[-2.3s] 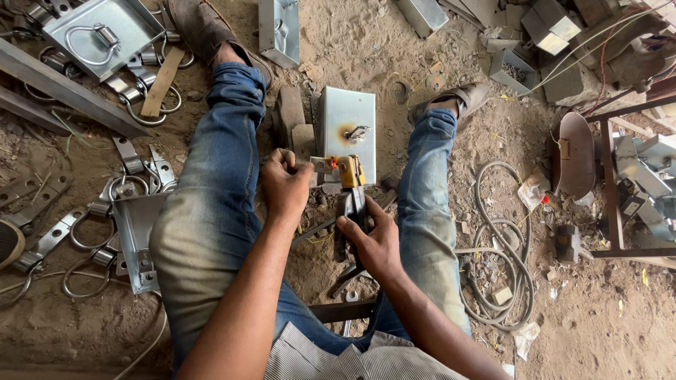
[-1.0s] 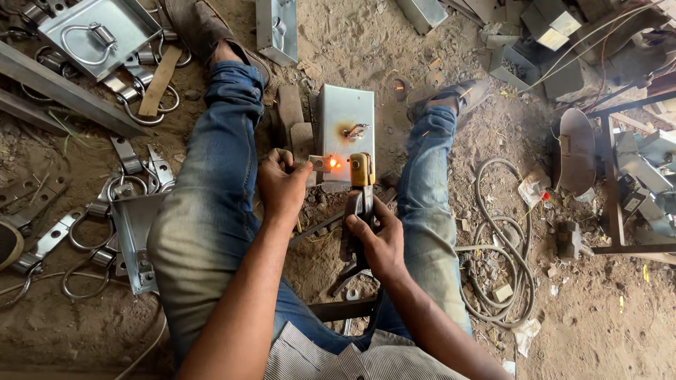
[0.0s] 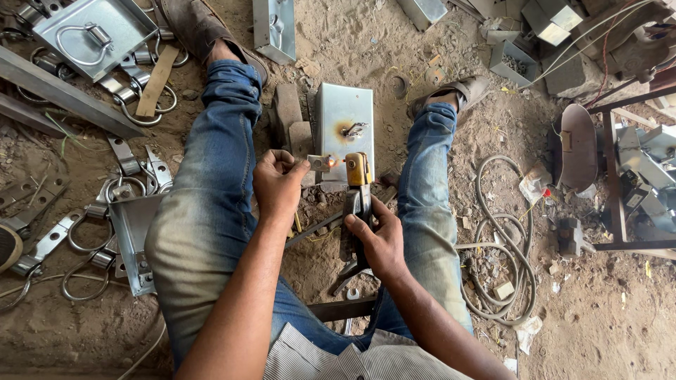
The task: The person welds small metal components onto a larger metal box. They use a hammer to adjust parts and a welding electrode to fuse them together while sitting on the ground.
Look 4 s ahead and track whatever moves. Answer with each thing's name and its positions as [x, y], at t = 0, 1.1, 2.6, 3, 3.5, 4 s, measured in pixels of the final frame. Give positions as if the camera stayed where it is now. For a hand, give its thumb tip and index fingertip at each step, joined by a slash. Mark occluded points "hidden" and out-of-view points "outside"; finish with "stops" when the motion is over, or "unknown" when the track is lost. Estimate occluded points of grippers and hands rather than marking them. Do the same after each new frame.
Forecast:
yellow and black electrode holder: [358, 188] [352, 197] [380, 206] [386, 205] [387, 154] [378, 150]
left hand: [306, 162]/[294, 160] [297, 161]/[292, 157] [254, 149]/[246, 148] stops
right hand: [349, 219]/[355, 201] [340, 218]/[345, 194] [405, 226]/[365, 207] [412, 229]/[370, 207] [384, 182]/[381, 173] [374, 176]/[372, 167]

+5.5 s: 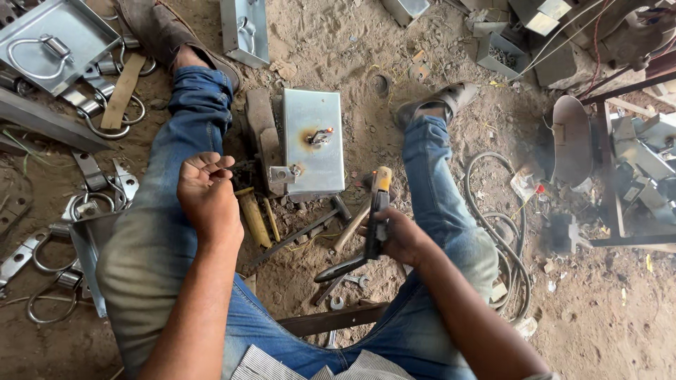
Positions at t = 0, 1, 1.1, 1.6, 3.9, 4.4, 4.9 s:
yellow and black electrode holder: [379, 201] [379, 169] [389, 171] [389, 204] hidden hidden hidden
small metal tab with hole: hidden [246, 169] [255, 169] [261, 171] hidden hidden hidden
left hand: [226, 177]/[214, 158] [247, 168]/[233, 158] [253, 168]/[242, 158] [254, 169]/[250, 158] outside outside outside
right hand: [379, 216]/[370, 218] [375, 191]/[384, 185] [378, 189]/[382, 184] [384, 218]/[375, 218] unknown

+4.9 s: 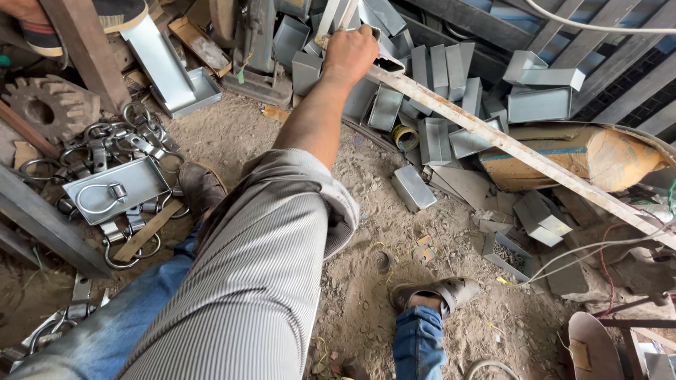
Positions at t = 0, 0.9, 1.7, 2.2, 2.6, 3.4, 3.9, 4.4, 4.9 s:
long welding rod: hidden [139, 222] outside outside outside outside outside outside outside
left hand: [359, 50]/[360, 49] [36, 96]/[58, 78] outside outside outside outside [164, 288]/[169, 283] [250, 324]/[246, 319] [259, 317]/[251, 312]
right hand: [375, 362]/[370, 363] outside outside outside outside outside outside outside outside

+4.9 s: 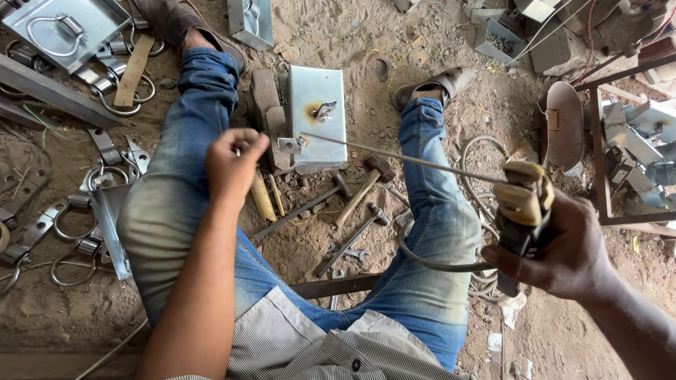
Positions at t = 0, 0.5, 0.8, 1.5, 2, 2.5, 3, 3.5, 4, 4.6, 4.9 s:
yellow and black electrode holder: [521, 216] [513, 228] [535, 205] [512, 236] [528, 219] [536, 235] [534, 233] [525, 237] [528, 239] [529, 236] [524, 239]
small metal tab with hole: [237, 151] [196, 139] [192, 138] [186, 137] [188, 139] [189, 143] [189, 148] [184, 148] stops
long welding rod: [404, 158] [401, 164] [414, 144] [395, 171] [406, 159] [411, 164] [408, 168] [408, 175] stops
left hand: [266, 139]/[256, 137] [194, 139]/[180, 112] [192, 137]/[182, 117] [192, 135]/[170, 116] [193, 136]/[172, 116] [190, 138]/[172, 118] [186, 141]/[167, 120] [183, 142]/[167, 123] [178, 144]/[159, 124] stops
right hand: [492, 256]/[503, 218] [485, 263]/[496, 210] [503, 246]/[510, 219] [477, 269]/[492, 204] [498, 260]/[508, 235] [491, 277]/[503, 249] [497, 271]/[511, 235] [494, 274]/[503, 236] [493, 278]/[504, 228] [495, 276]/[509, 237] [492, 274]/[504, 231]

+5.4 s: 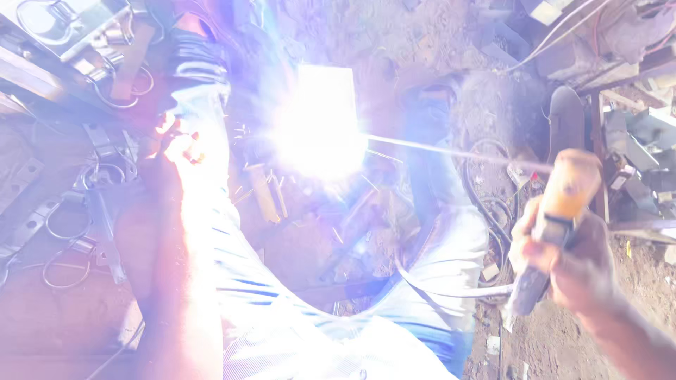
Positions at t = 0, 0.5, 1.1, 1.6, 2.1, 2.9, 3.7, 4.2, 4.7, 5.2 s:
yellow and black electrode holder: [560, 211] [543, 249] [542, 251] [541, 253] [547, 256] [543, 273] [540, 272] [542, 275] [549, 270] [537, 273]
long welding rod: [433, 149] [423, 177] [426, 183] [426, 186] [429, 181] [421, 202] [423, 203] [427, 201] [428, 192] [420, 201]
right hand: [531, 246]/[526, 222] [505, 284]/[520, 247] [504, 284]/[518, 235] [507, 287]/[520, 224] [505, 291]/[517, 256] [508, 306]/[517, 267] [504, 302]/[515, 258] [508, 301]/[519, 260] [509, 301]/[515, 265] [498, 303]/[507, 271]

